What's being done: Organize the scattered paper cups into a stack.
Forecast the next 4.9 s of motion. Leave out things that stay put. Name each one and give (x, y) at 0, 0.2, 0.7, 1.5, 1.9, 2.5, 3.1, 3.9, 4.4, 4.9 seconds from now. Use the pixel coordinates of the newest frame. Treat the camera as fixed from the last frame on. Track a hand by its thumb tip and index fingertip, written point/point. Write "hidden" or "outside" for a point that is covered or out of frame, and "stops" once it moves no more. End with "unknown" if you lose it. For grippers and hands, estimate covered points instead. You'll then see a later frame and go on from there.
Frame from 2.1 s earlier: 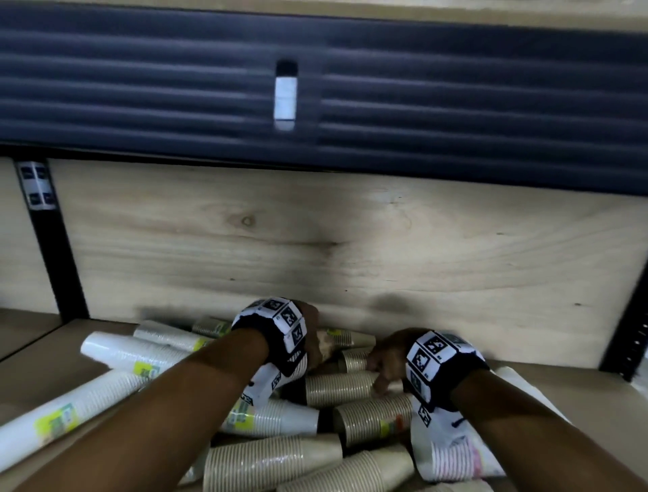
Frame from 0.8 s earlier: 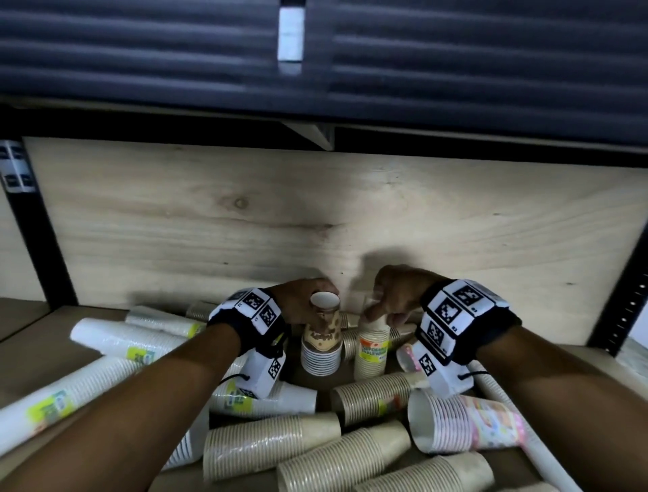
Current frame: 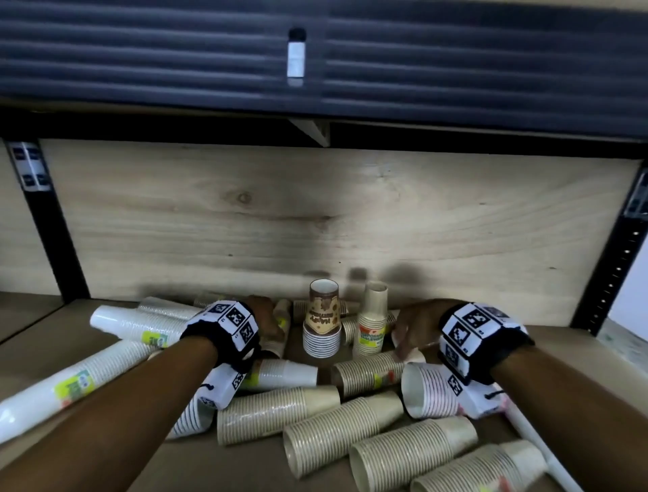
tan paper cup stack: (278, 327) (279, 332) (281, 328) (280, 313) stops
tan paper cup stack: (375, 372) (372, 373) (372, 370) (420, 329) (417, 331) (401, 336) (413, 308) stops
pink patterned paper cup stack: (446, 392) (446, 392) (446, 392) (446, 392) (446, 392) (446, 392) (446, 392) (488, 398) (495, 358) (483, 351)
tall white cup sleeve: (542, 446) (542, 446) (542, 446) (542, 446) (542, 446) (542, 446) (542, 446) (552, 413) (622, 348) (608, 317)
left hand: (287, 335)/(272, 322) (291, 330)/(274, 315) (296, 329)/(277, 319) (289, 316)/(282, 274) (294, 310)/(286, 275) (293, 305)/(278, 280) (339, 278)/(313, 270) (477, 422)/(471, 375) (499, 364)/(498, 306) (480, 359)/(465, 301)
right hand: (392, 357)/(401, 345) (397, 365)/(401, 348) (400, 370)/(390, 348) (417, 319)/(421, 303) (410, 320)/(416, 294) (395, 319)/(413, 308) (461, 345)/(484, 323) (537, 447)/(542, 402) (581, 330)/(591, 308) (539, 269)/(538, 250)

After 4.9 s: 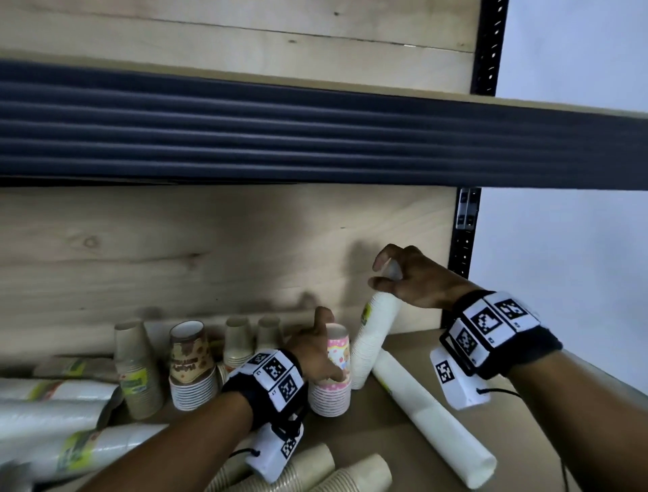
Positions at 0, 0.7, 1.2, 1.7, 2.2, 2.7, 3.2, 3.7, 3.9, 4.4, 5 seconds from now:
pink patterned paper cup stack: (332, 370) (325, 376) (329, 374) (333, 367) (333, 365) (329, 346) stops
tall white cup sleeve: (375, 325) (363, 322) (364, 320) (368, 317) (370, 317) (368, 300) stops
tall white cup sleeve: (433, 418) (433, 418) (433, 418) (433, 418) (433, 418) (431, 419) (450, 403) (459, 342) (460, 325) (454, 312) (456, 312)
tan paper cup stack: (294, 473) (294, 473) (294, 473) (294, 473) (294, 473) outside (279, 469) (363, 390) (389, 373) (412, 353) (416, 356)
left hand: (344, 377)/(330, 322) (336, 376)/(323, 326) (340, 368)/(325, 322) (346, 363)/(330, 321) (343, 368)/(324, 317) (320, 462)/(304, 433) (323, 439)/(317, 416) (374, 366)/(373, 331) (395, 351)/(390, 320) (411, 332)/(419, 309) (429, 330)/(426, 306)
right hand: (373, 284)/(373, 267) (361, 295)/(375, 255) (354, 309)/(360, 273) (355, 316)/(367, 285) (362, 333)/(382, 298) (414, 419)/(438, 391) (439, 404)/(457, 394) (440, 355)/(462, 347) (440, 350)/(453, 341) (438, 344)/(447, 325) (443, 348)/(447, 327)

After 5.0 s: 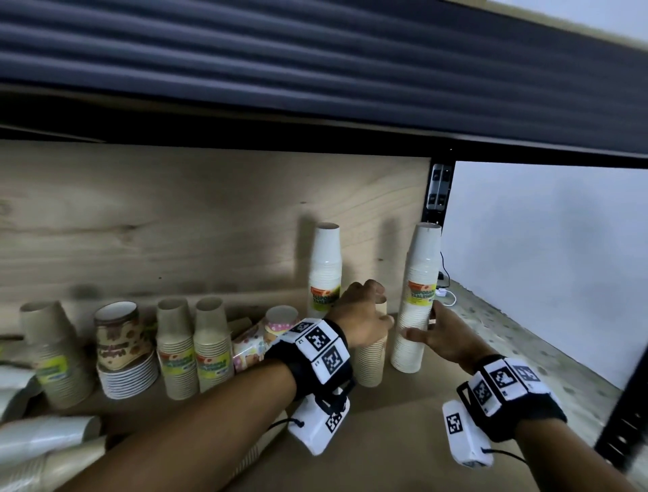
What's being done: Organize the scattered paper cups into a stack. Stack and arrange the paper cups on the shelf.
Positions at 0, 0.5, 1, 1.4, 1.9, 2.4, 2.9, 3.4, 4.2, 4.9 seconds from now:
tan paper cup stack: (371, 343) (372, 344) (370, 346) (371, 344) (368, 329) stops
tan paper cup stack: outside outside outside outside outside outside (140, 471) (193, 422) (384, 384) (386, 382)
tan paper cup stack: (258, 446) (258, 446) (258, 446) (258, 446) (258, 446) (258, 446) (218, 471) (303, 448) (451, 375) (449, 366)
left hand: (385, 316)/(385, 290) (371, 312)/(391, 293) (377, 307)/(391, 293) (375, 310)/(388, 282) (345, 326)/(348, 318) (141, 427)/(144, 413) outside/(168, 425) (208, 427)/(227, 352) (392, 393)/(389, 327) (401, 401)/(379, 342)
right hand: (402, 334)/(409, 312) (403, 334)/(410, 311) (401, 333)/(410, 313) (402, 333)/(412, 314) (411, 367)/(433, 375) (292, 433)/(294, 403) (247, 471)/(246, 424) (341, 453)/(333, 410) (460, 357)/(444, 322) (440, 381)/(450, 345)

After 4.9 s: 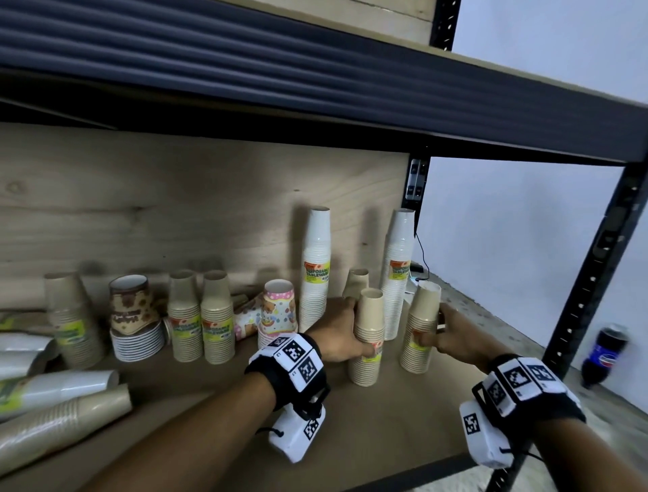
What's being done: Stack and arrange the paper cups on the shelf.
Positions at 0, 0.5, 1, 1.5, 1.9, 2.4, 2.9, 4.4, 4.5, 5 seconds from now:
tan paper cup stack: (368, 337) (372, 333) (378, 329) (375, 330) (374, 329) (324, 361) stops
tan paper cup stack: (420, 328) (418, 324) (416, 321) (414, 322) (413, 321) (391, 340) stops
brown printed paper cup stack: outside outside outside outside outside outside outside outside (23, 383) (237, 360)
tan paper cup stack: (61, 426) (61, 426) (61, 426) (61, 426) (61, 426) (61, 426) (61, 426) (118, 389) (148, 382) (307, 342)
left hand: (380, 354)/(363, 309) (378, 360)/(366, 316) (386, 361)/(371, 320) (383, 358)/(369, 329) (382, 355)/(369, 326) (320, 355)/(304, 339) (153, 367)/(148, 359) outside outside (250, 358)/(239, 304)
right hand: (413, 340)/(422, 312) (416, 350)/(422, 325) (415, 350)/(418, 326) (409, 352)/(422, 338) (410, 348)/(421, 339) (394, 385)/(402, 386) (214, 387)/(241, 391) (134, 384)/(154, 353) (159, 367)/(182, 340) (306, 321)/(320, 289)

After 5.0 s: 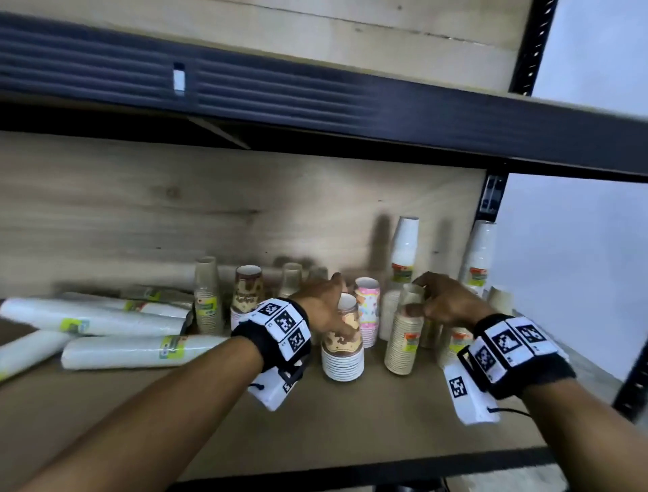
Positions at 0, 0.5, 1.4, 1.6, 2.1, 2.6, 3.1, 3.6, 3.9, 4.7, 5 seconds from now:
brown printed paper cup stack: (342, 339) (364, 340) (347, 344) stops
tan paper cup stack: (405, 330) (410, 328) (389, 344) stops
tall white cup sleeve: (91, 320) (91, 320) (91, 320) (91, 320) (91, 320) (106, 314) (91, 290) (180, 281) (206, 286) (220, 288) (221, 288)
tall white cup sleeve: (147, 351) (147, 351) (147, 351) (147, 351) (147, 351) (158, 347) (165, 344) (239, 310) (266, 294) stops
left hand: (356, 337)/(342, 294) (379, 343)/(370, 303) (349, 322)/(344, 294) (295, 314)/(288, 297) (87, 312)/(66, 295) (71, 295)/(37, 310) (79, 255)/(51, 248) (202, 241)/(196, 211) (233, 236)/(219, 211) (231, 276)/(228, 241) (229, 279)/(224, 241)
right hand: (401, 313)/(409, 287) (405, 312)/(413, 287) (400, 292)/(421, 264) (369, 284)/(381, 265) (211, 341)/(216, 324) (190, 359)/(198, 338) (194, 351)/(203, 330) (269, 284)/(266, 252) (282, 267)/(277, 228) (260, 254)/(257, 232) (260, 255)/(267, 221)

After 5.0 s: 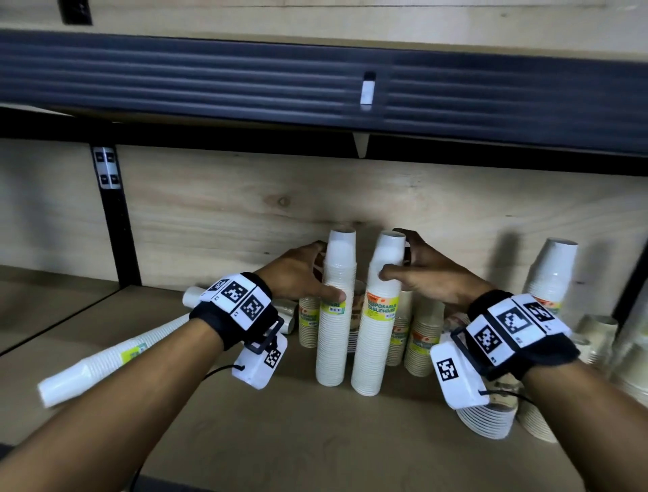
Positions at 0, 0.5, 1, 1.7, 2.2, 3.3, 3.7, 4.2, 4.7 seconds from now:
tall white cup sleeve: (122, 357) (122, 357) (122, 357) (160, 337) (113, 296) (37, 297) (56, 291) (69, 274) (105, 268)
tall white cup sleeve: (194, 297) (194, 297) (194, 297) (223, 305) (203, 295) (93, 286) (153, 269) (157, 278) (153, 278)
left hand: (345, 298)/(338, 255) (277, 280)/(265, 248) (189, 309)/(178, 291) (171, 351)/(163, 324) (131, 316)/(120, 291) (59, 363)/(36, 351) (30, 307)/(25, 292) (81, 248)/(55, 227) (134, 258)/(113, 234)
right hand: (379, 275)/(384, 237) (388, 239)/(406, 201) (273, 269)/(279, 249) (249, 313)/(255, 308) (212, 300)/(230, 283) (79, 297)/(97, 273) (137, 278)/(156, 258) (142, 286)/(161, 265) (139, 298)/(147, 275)

